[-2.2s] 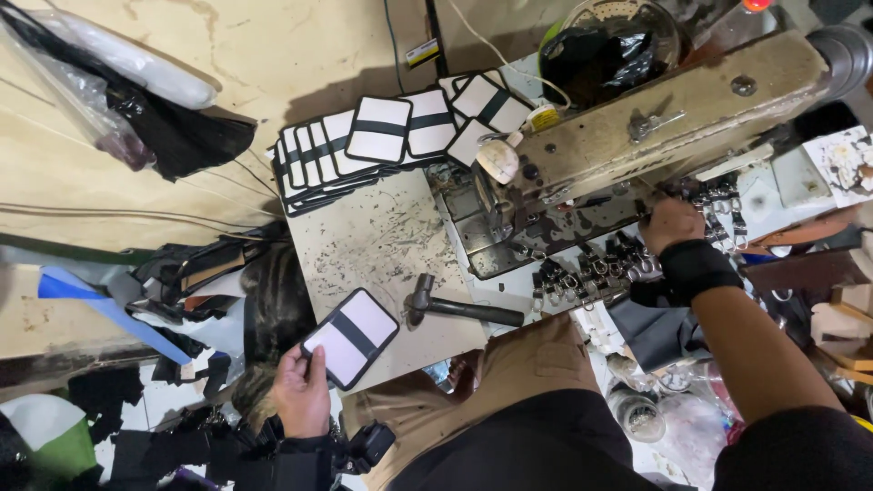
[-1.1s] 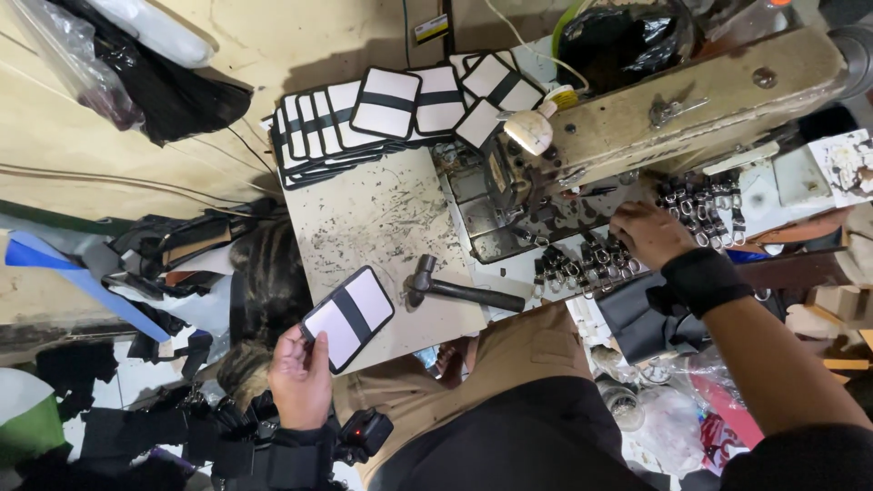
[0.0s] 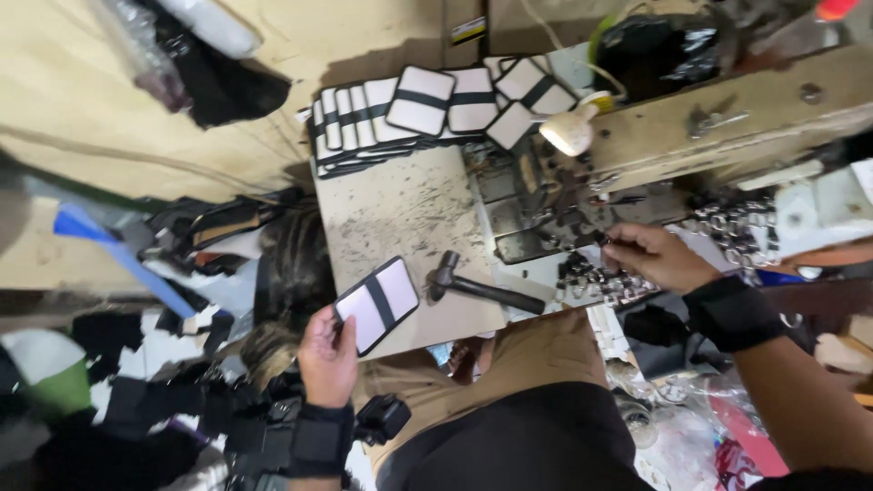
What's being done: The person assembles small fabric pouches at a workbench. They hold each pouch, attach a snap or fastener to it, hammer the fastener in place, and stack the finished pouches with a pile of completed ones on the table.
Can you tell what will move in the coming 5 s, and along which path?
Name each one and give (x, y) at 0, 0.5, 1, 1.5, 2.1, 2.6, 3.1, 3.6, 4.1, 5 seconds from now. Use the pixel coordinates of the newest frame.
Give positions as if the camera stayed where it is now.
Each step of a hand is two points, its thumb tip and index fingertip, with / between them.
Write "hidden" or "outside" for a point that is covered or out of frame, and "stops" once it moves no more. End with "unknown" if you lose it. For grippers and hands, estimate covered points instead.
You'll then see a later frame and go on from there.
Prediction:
white pouch with black trim, band and back: (375, 306) (397, 317) (422, 355) (425, 369) (428, 370) (429, 371) (430, 370) (408, 325) (392, 292) (394, 287)
hammer with black handle: (480, 288) (480, 288) (480, 288) (480, 288) (480, 288) (480, 288) (480, 288) (480, 288) (480, 288) (467, 270)
metal clasp with black tab: (602, 243) (498, 279) (436, 307) (432, 332) (435, 330) (436, 331) (435, 327) (423, 294) (442, 298) (443, 296)
left hand: (351, 320)/(340, 306) (361, 319)/(355, 306) (391, 323)/(396, 307) (406, 331)/(413, 315) (408, 334)/(415, 317) (409, 334)/(416, 319) (410, 332)/(417, 317) (398, 314)/(407, 300) (424, 330)/(425, 314) (429, 332)/(427, 306)
right hand: (608, 251)/(606, 261) (506, 285)/(498, 284) (438, 308)/(435, 306) (431, 328)/(436, 335) (437, 326)/(441, 333) (435, 327)/(438, 334) (432, 336)/(433, 338) (438, 303)/(427, 283) (463, 292)/(454, 273) (469, 280)/(464, 260)

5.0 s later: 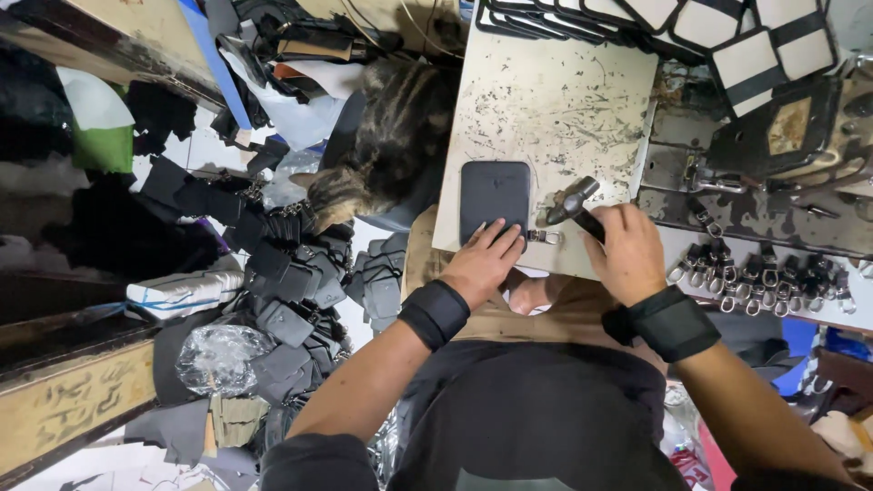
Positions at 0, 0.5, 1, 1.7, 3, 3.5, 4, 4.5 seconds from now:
white pouch with black trim, band and back: (494, 203) (503, 204) (503, 204) (502, 203) (392, 239) (346, 294) hidden hidden
hammer with black handle: (592, 224) (565, 242) (548, 243) (548, 252) (630, 201) (639, 189) (631, 206) (631, 204)
left hand: (511, 266)/(524, 239) (509, 255)/(520, 243) (508, 254)/(514, 243) (504, 256)/(509, 248) (375, 268)/(367, 273) (325, 323)/(318, 328) (460, 159)/(449, 142) (634, 12)/outside
right hand: (588, 235)/(598, 213) (561, 255)/(569, 245) (551, 258)/(564, 252) (548, 269)/(562, 259) (631, 226)/(640, 189) (630, 214)/(648, 178) (627, 237)/(641, 202) (625, 257)/(631, 228)

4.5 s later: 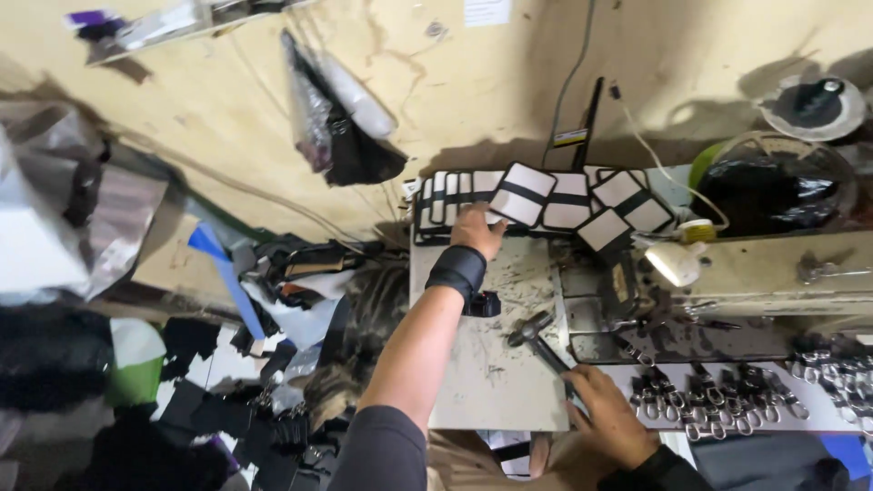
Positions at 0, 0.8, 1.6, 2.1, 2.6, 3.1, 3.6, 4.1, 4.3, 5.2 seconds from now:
white pouch with black trim, band and back: (522, 194) (518, 195) (464, 384) (472, 439) (480, 457) (478, 460) stops
metal clasp with black tab: hidden hidden hidden (619, 410) (509, 414) (507, 414) stops
left hand: (505, 220)/(490, 206) (509, 220)/(485, 206) (438, 362)/(437, 349) (465, 399)/(471, 387) (481, 418)/(488, 399) (481, 419)/(488, 403) (481, 420)/(488, 405) stops
right hand: (566, 404)/(561, 376) (764, 374)/(779, 360) (806, 363)/(796, 335) (623, 423)/(622, 408) (512, 424)/(506, 406) (509, 422)/(505, 405) (506, 423)/(497, 408) (505, 423)/(496, 409) (504, 423)/(495, 411) (503, 431)/(498, 425)

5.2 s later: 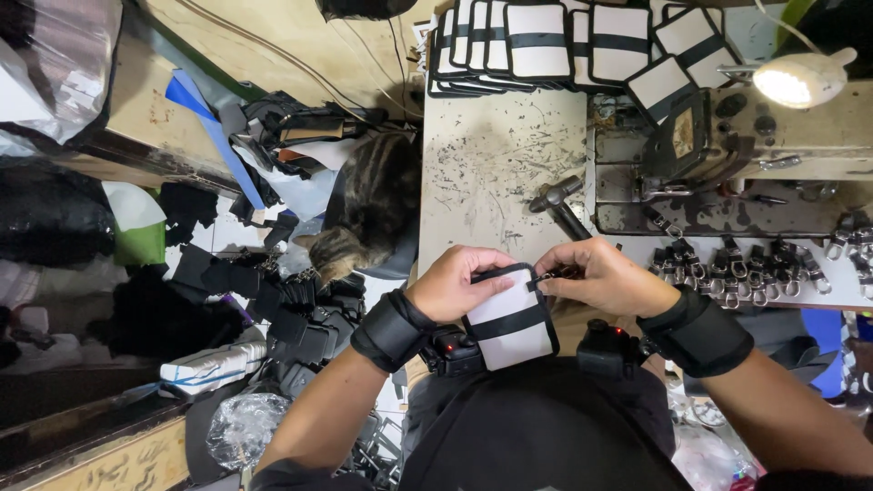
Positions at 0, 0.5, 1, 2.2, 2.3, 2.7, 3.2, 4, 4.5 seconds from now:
white pouch with black trim, band and back: (509, 319) (499, 291) (468, 235) (467, 233) (467, 231) (470, 231) stops
hammer with black handle: (569, 220) (569, 220) (569, 220) (569, 220) (569, 220) (566, 212) (518, 256) (515, 267) (505, 254)
metal clasp with black tab: (542, 281) (540, 266) (520, 251) (511, 249) (514, 248) (520, 250) stops
left hand: (519, 282)/(528, 270) (511, 267)/(521, 256) (494, 281)/(500, 263) (493, 277)/(503, 257) (491, 277)/(502, 256) (493, 284)/(504, 256) (494, 275)/(489, 243) stops
right hand: (539, 290)/(533, 285) (536, 279)/(530, 260) (547, 267)/(541, 245) (523, 259)/(511, 240) (535, 248)/(526, 227) (571, 228)/(581, 203) (526, 271)/(533, 258) (523, 282)/(536, 271) (514, 270)/(530, 263)

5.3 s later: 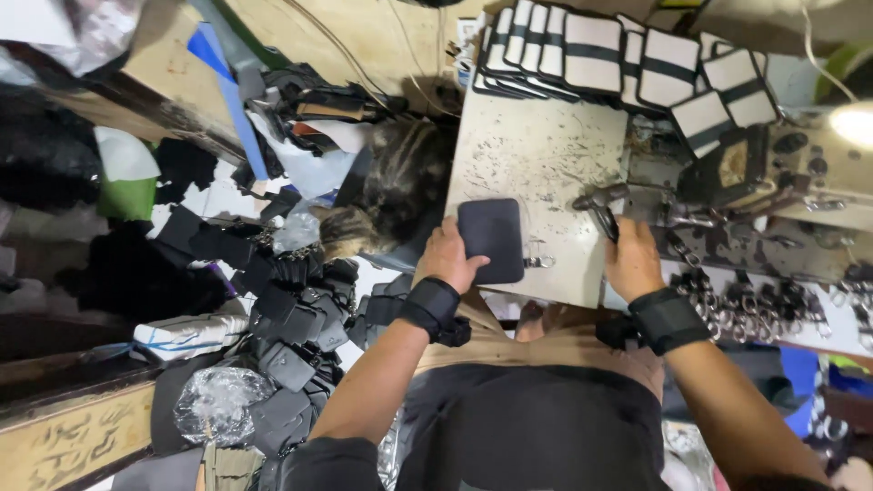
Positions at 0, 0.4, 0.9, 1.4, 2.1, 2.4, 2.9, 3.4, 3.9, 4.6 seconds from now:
white pouch with black trim, band and back: (490, 241) (476, 243) (307, 321) (292, 370) (306, 360) (312, 360) (312, 362) (322, 355) hidden hidden
metal clasp with black tab: (539, 262) (521, 258) hidden hidden hidden hidden hidden hidden hidden hidden
left hand: (485, 262)/(452, 223) (457, 254)/(442, 244) (293, 344)/(278, 341) (278, 390)/(263, 390) (292, 377)/(280, 377) (293, 377)/(282, 375) (300, 378)/(289, 378) (304, 373)/(290, 376) (394, 205)/(383, 190) (572, 80)/(538, 70)
right hand: (609, 244)/(617, 223) (597, 250)/(611, 218) (568, 264)/(566, 244) (564, 248)/(556, 241) (571, 248)/(540, 246) (571, 248)/(541, 245) (550, 249)/(535, 248) (552, 252)/(541, 249) (571, 267)/(565, 248) (571, 285)/(566, 262)

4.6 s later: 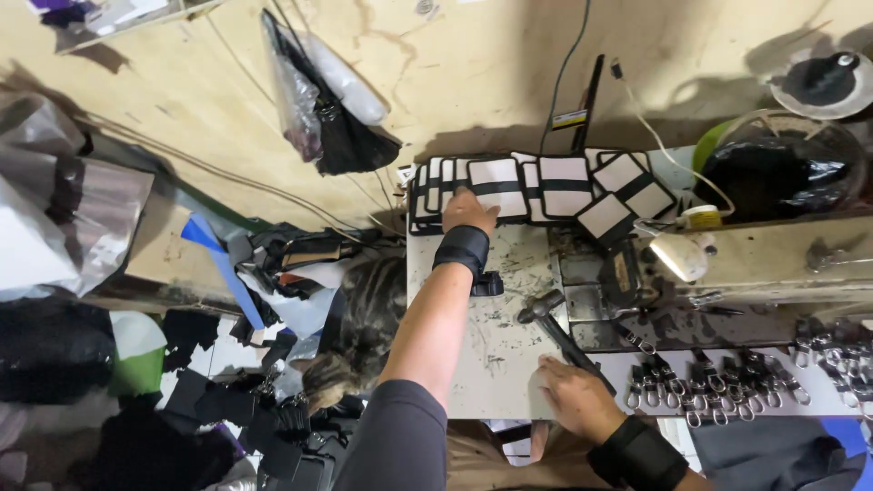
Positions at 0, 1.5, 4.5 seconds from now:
white pouch with black trim, band and back: (496, 188) (498, 346) (485, 340)
left hand: (499, 206)/(470, 203) (490, 377)/(475, 357) (472, 332)/(469, 331)
right hand: (548, 390)/(538, 367) (534, 351)/(532, 336) (754, 353)/(754, 361)

